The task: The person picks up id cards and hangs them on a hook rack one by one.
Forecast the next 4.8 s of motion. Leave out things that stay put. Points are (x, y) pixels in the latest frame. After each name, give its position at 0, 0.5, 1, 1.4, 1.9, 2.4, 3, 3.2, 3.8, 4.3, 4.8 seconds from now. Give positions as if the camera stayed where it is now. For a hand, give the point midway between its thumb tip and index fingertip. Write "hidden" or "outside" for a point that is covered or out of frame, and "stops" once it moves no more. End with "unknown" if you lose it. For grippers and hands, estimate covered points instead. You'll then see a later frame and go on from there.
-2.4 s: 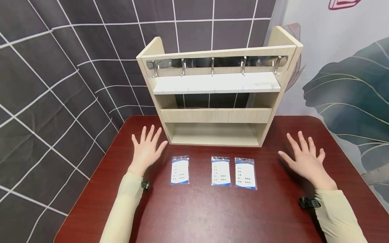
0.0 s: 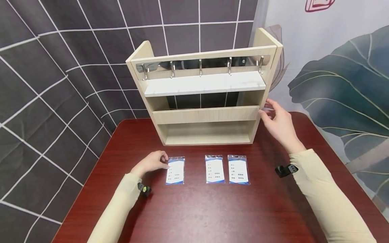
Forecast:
white and blue ID card in clear holder: (176, 171) (175, 170) (174, 171) (174, 171) (175, 166) (174, 157) (173, 132) (172, 122) (174, 98) stops
left hand: (170, 165) (171, 165) (172, 163) (170, 164) (170, 158) (168, 146) (164, 119) (163, 107) (167, 82) (167, 74) (167, 74)

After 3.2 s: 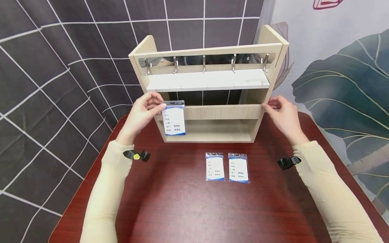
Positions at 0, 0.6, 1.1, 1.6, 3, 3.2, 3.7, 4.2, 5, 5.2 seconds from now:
white and blue ID card in clear holder: (174, 119) (177, 95) (176, 92) (175, 94) (177, 91) stops
left hand: (166, 103) (170, 78) (170, 70) (170, 70) (171, 71) (172, 71) (171, 76) (172, 98) (189, 131) (197, 138)

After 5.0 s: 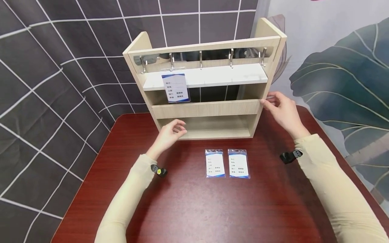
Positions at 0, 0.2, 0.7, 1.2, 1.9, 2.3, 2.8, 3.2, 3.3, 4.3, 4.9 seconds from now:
white and blue ID card in clear holder: (215, 163) (215, 163) (215, 163) (215, 163) (215, 164) (214, 164) (215, 160) (214, 158) (214, 158) (217, 147) (213, 126)
left hand: (188, 128) (195, 135) (211, 151) (215, 153) (215, 155) (215, 154) (215, 149) (215, 146) (216, 145) (217, 135) (213, 111)

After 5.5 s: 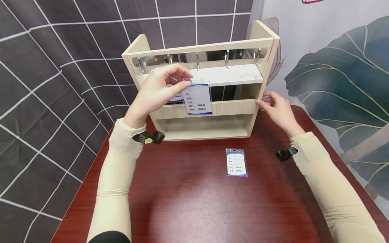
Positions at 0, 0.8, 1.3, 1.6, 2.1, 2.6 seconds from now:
white and blue ID card in clear holder: (197, 97) (199, 88) (200, 88) (201, 89) (198, 90) (197, 90)
left hand: (194, 80) (197, 69) (197, 68) stops

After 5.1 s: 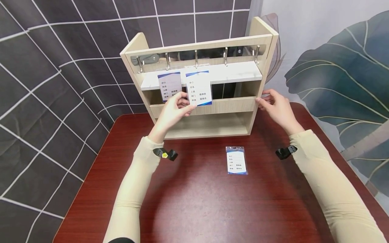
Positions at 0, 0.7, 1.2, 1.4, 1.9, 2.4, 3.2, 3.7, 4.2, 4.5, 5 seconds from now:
white and blue ID card in clear holder: (236, 161) (236, 161) (236, 161) (236, 161) (236, 161) (236, 161) (237, 160) (237, 161) (238, 159) (240, 159) (244, 154)
left hand: (196, 102) (201, 111) (213, 123) (219, 127) (230, 139) (235, 145) (234, 152) (235, 153) (236, 147) (239, 145) (246, 139)

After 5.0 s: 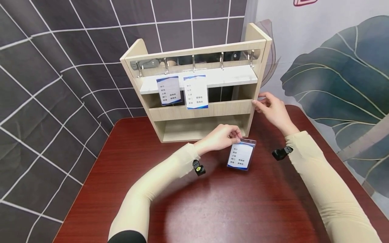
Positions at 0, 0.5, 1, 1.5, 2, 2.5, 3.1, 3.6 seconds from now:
white and blue ID card in clear holder: (241, 155) (243, 140) (242, 120) (235, 101) (227, 90) (224, 87) stops
left hand: (243, 140) (245, 124) (242, 101) (232, 81) (223, 72) (221, 69) (222, 67) (221, 65)

